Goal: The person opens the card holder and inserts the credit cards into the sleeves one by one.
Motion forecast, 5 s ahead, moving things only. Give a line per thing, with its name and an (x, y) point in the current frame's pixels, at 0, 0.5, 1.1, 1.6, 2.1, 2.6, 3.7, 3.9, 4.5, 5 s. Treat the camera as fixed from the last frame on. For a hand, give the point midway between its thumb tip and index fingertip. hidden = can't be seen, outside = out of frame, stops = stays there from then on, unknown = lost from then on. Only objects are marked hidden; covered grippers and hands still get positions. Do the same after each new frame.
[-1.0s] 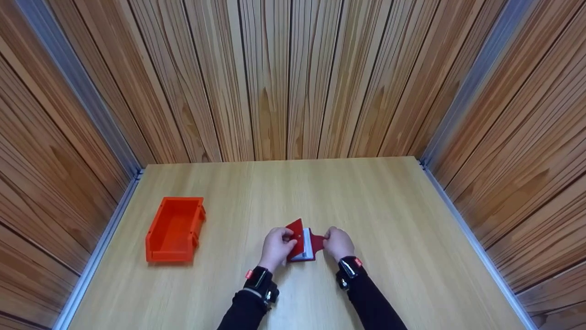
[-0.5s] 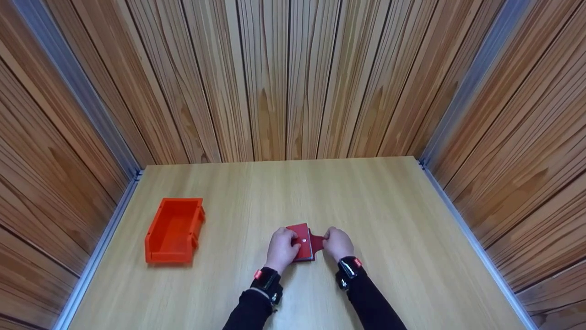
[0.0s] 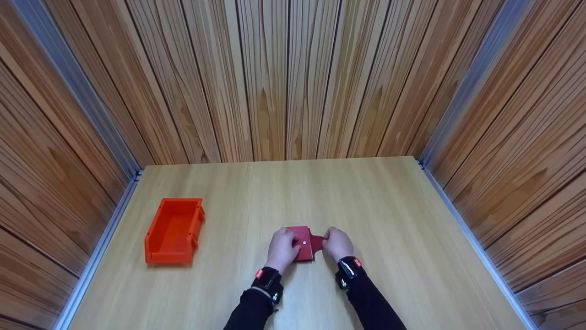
right hand: (330, 242) (331, 241) (322, 239) (315, 240) (314, 240) (313, 238) stops

